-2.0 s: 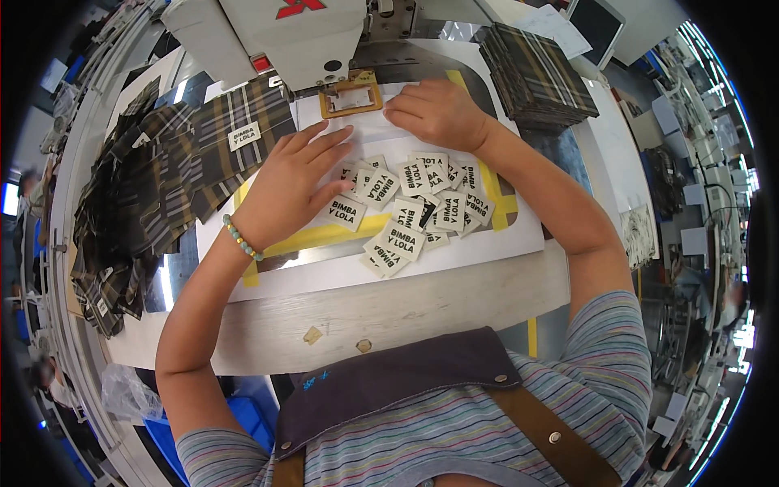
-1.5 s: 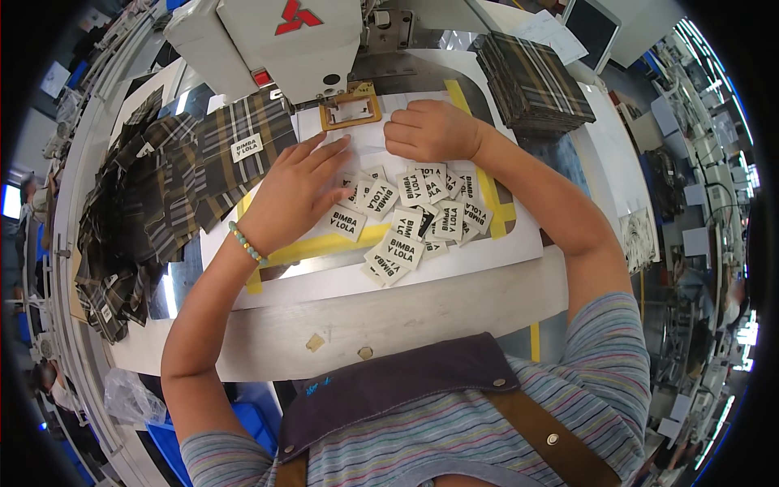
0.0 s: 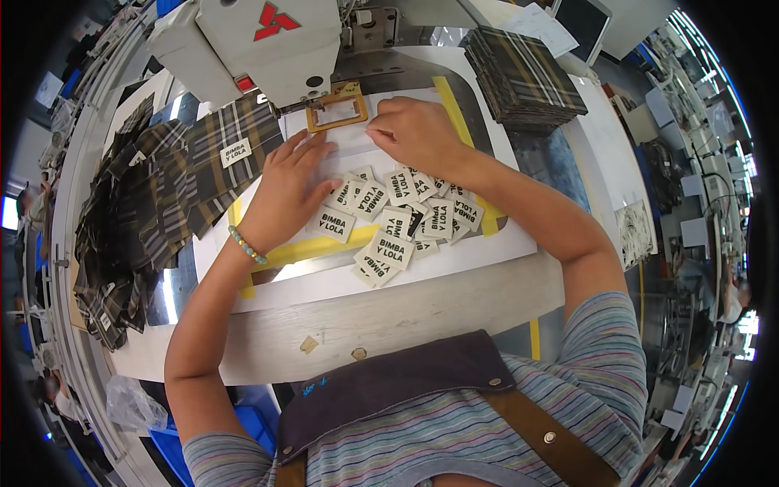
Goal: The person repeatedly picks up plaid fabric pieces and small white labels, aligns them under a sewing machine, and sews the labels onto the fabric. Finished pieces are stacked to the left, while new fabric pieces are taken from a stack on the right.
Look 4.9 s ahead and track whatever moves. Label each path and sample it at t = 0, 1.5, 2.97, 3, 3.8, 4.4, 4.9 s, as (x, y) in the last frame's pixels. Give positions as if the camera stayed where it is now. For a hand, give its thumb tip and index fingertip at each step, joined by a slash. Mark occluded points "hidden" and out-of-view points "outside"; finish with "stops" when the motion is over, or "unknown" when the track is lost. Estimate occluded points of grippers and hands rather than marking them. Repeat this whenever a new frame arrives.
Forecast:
plaid fabric piece: hidden hidden (509, 56) (506, 58) (413, 110) (385, 113) (400, 109)
left hand: (331, 184)/(329, 147) (356, 182)/(338, 131) (384, 180)/(409, 138) (390, 172)/(415, 132) (359, 163)/(367, 153) (330, 168)/(337, 156) (341, 162)/(350, 150)
right hand: (375, 134)/(379, 132) (366, 166)/(353, 130) (492, 77)/(489, 71) (480, 86)/(479, 81) (454, 135)/(448, 127) (421, 129)/(416, 125) (432, 134)/(427, 129)

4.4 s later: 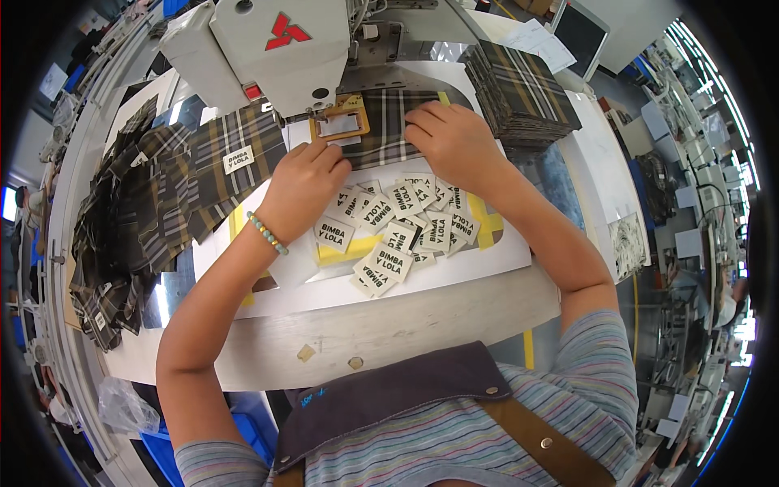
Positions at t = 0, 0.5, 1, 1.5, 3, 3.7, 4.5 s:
plaid fabric piece: (387, 127) (402, 123) (343, 134) stops
white BIMBA Y LOLA label: (404, 198) (404, 198) (404, 198) (404, 198) (404, 198) (408, 201) (375, 173)
left hand: (331, 179)/(339, 167) (342, 174)/(352, 162) (288, 183)/(296, 166) (290, 197)/(297, 170) (262, 184)/(263, 150) (283, 187)/(290, 167) (363, 179)/(361, 172)
right hand: (422, 143)/(417, 139) (432, 148)/(427, 144) (412, 142)/(393, 126) (408, 164)/(398, 143) (470, 131)/(461, 115) (411, 201)/(406, 191) (382, 161)/(378, 153)

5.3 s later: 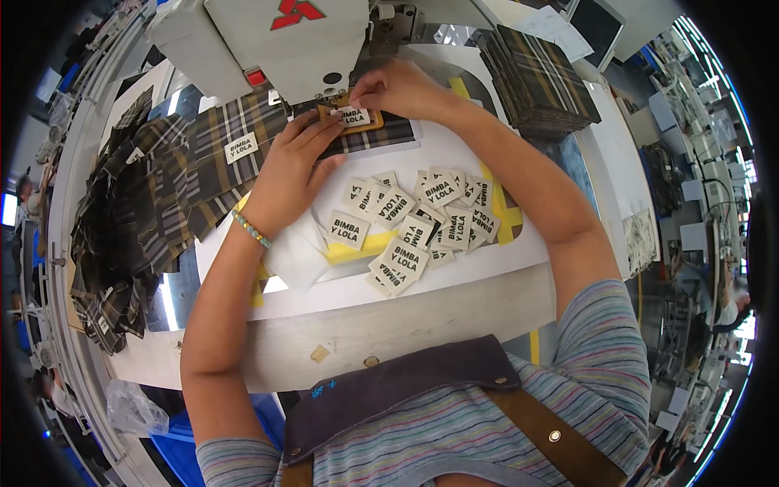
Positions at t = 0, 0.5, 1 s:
right hand: (357, 109)/(357, 104) (395, 288)/(363, 272) (375, 238)/(356, 209)

